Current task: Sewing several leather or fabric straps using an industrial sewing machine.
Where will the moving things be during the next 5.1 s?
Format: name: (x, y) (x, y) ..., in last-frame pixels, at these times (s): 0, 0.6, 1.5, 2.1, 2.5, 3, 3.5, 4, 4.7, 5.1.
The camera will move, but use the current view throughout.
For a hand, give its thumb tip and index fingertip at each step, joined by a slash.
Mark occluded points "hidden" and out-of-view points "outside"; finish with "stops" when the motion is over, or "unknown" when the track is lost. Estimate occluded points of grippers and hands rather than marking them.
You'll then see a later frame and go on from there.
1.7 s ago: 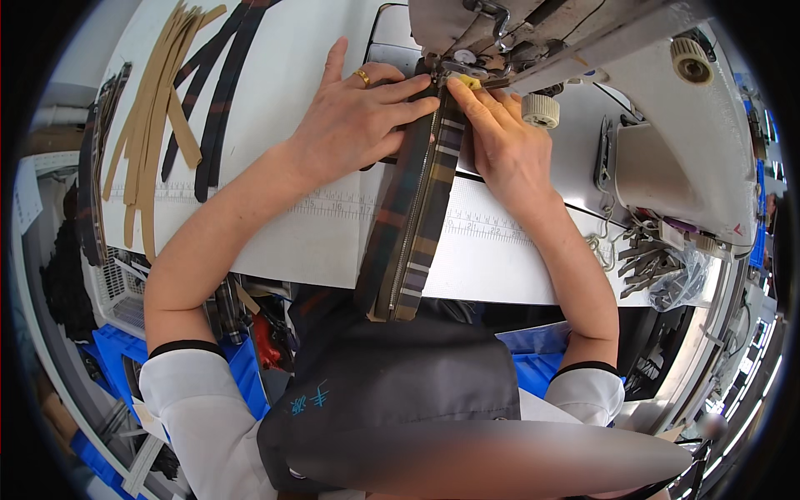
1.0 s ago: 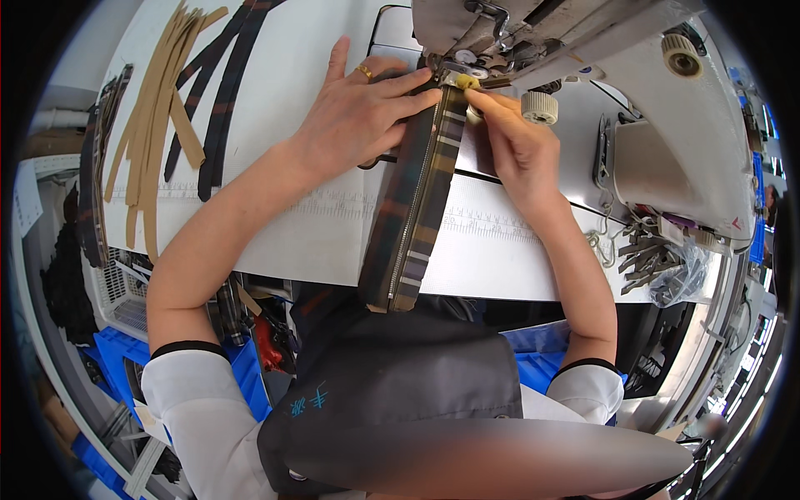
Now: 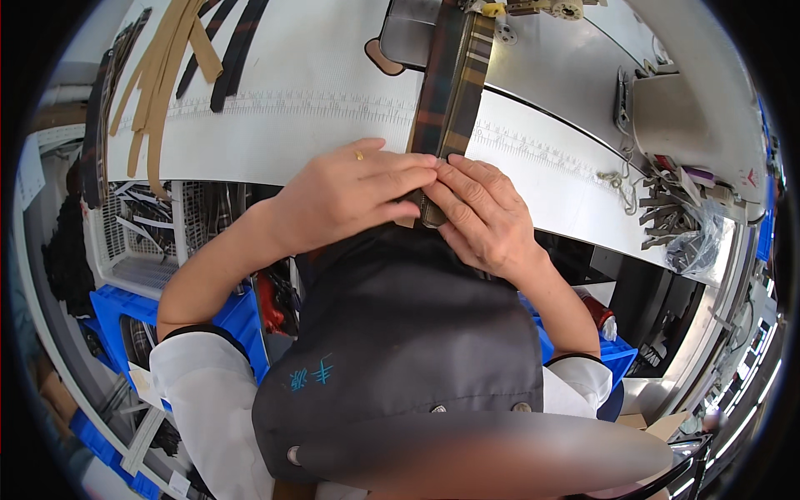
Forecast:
plaid zipper panel with tan backing: (451, 102) (447, 103) (447, 101) (450, 101) (444, 103) (448, 103) (447, 102) (449, 90) (452, 74) (456, 58)
left hand: (394, 202)/(431, 171) (376, 193)/(407, 176) (379, 195)/(413, 180) (395, 119)/(428, 113) (450, 36)/(479, 34) (436, 66)/(442, 35) (427, 60)/(444, 31) (430, 58)/(440, 32) (424, 65)/(443, 41) (426, 65)/(450, 39)
right hand: (444, 212)/(431, 182) (434, 221)/(424, 187) (435, 216)/(424, 196) (435, 223)/(425, 187) (425, 235)/(418, 190) (426, 239)/(421, 195) (426, 241)/(419, 198) (429, 227)/(422, 181) (435, 211)/(425, 166) (439, 188)/(434, 140)

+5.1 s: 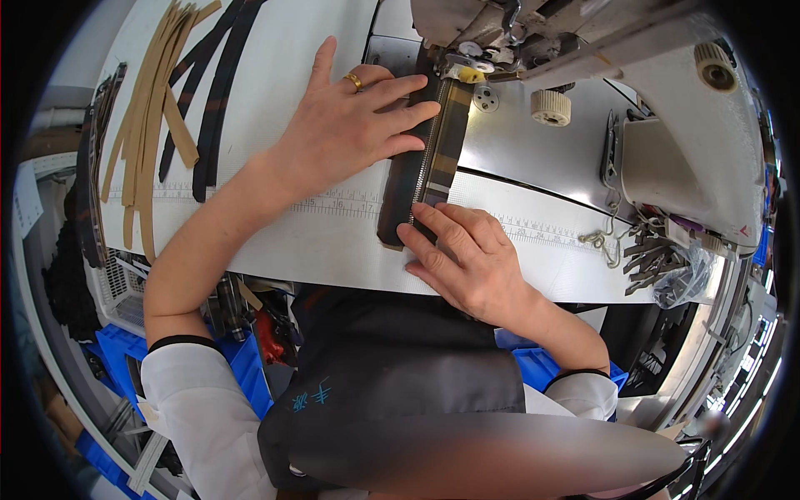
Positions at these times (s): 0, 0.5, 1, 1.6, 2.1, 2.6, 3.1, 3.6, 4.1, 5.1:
plaid zipper panel with tan backing: (432, 131) (438, 106) (448, 96) (448, 91) (436, 83) (439, 85) (440, 82) (442, 79) (438, 71) (432, 61)
left hand: (402, 136)/(426, 107) (414, 138)/(430, 104) (417, 133)/(433, 103) (405, 120)/(425, 96) (405, 115)/(421, 93) (406, 116)/(426, 97) (408, 112)/(421, 97) (406, 113)/(425, 95) (411, 101)/(430, 91) (399, 59)/(414, 48)
right hand: (417, 267)/(409, 228) (425, 235)/(418, 194) (435, 198)/(428, 162) (441, 160)/(431, 124) (449, 127)/(435, 96) (462, 134)/(443, 105) (465, 127)/(446, 98) (465, 125)/(447, 96) (468, 120)/(453, 92) (492, 145)/(482, 117)

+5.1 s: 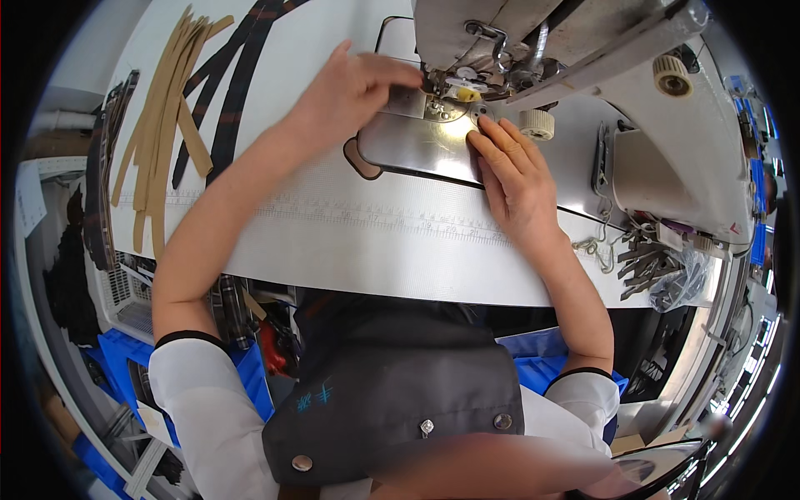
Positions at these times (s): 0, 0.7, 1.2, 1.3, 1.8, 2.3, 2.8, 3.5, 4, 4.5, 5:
plaid zipper panel with tan backing: (425, 81) (201, 68) (135, 292) (142, 297) (160, 312) (149, 298) (100, 170) (92, 220) stops
single tan strip: (189, 131) (189, 131) (189, 131) (189, 131) (189, 131) (189, 131) (189, 131) (189, 134) (279, 124) (331, 142) (375, 123)
left hand: (396, 80)/(409, 68) outside (139, 252)/(145, 211) (144, 253)/(150, 217) (161, 283)/(168, 250) (122, 270)/(142, 254) (113, 151)/(94, 143) (179, 215)/(167, 191) (162, 136)/(144, 117) (155, 393)/(153, 385) (189, 390)/(185, 389)
right hand: (484, 159)/(472, 132) (483, 152)/(476, 133) (492, 106)/(483, 93) (481, 89)/(473, 87) (483, 82)/(473, 79) (455, 112)/(444, 103) (457, 119)/(444, 109) (211, 152)/(216, 139) (374, 144)/(363, 139) (402, 205)/(388, 183) (415, 200)/(402, 178)

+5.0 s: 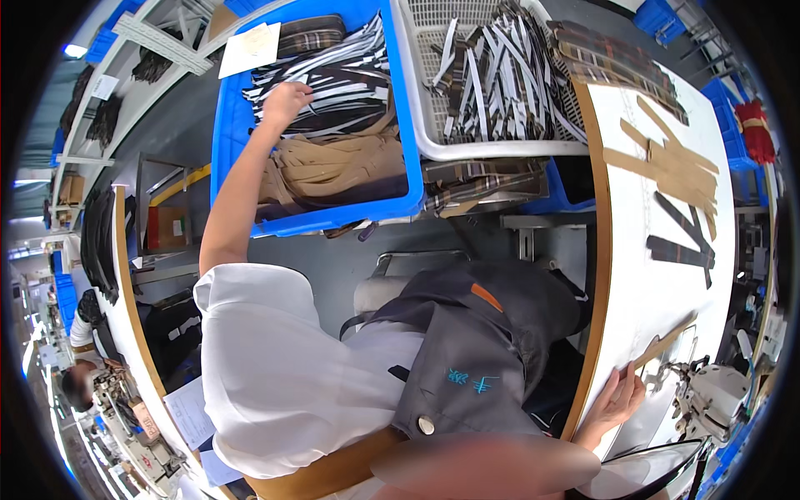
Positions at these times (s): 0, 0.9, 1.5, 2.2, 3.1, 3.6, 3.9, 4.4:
single tan strip: (661, 344) (661, 340) (666, 343) (664, 340) (723, 332) stops
pile of tan strips: (675, 169) (675, 169) (675, 169) (675, 169) (675, 169) (663, 164) (658, 195) (670, 213)
bundle of white-backed plaid strips: hidden (502, 86) (499, 85) (494, 63) (658, 172) (663, 67) (678, 107) (668, 127)
bunch of dark plaid strips: (682, 240) (682, 240) (682, 240) (682, 240) (682, 240) (682, 240) (693, 254) (695, 272)
left hand: (309, 97)/(306, 91) (530, 67)/(514, 67) (515, 51)/(497, 49) (504, 39)/(495, 40) (683, 110)/(681, 125) (676, 88)/(680, 82) (668, 114)/(688, 114) (650, 143)/(656, 112)
right hand: (620, 373)/(633, 364) (617, 379)/(629, 370) (617, 384)/(627, 374) (621, 381)/(629, 371) (612, 218)/(611, 190) (669, 142)/(688, 142) (645, 175)/(660, 158) (637, 211)/(664, 191)

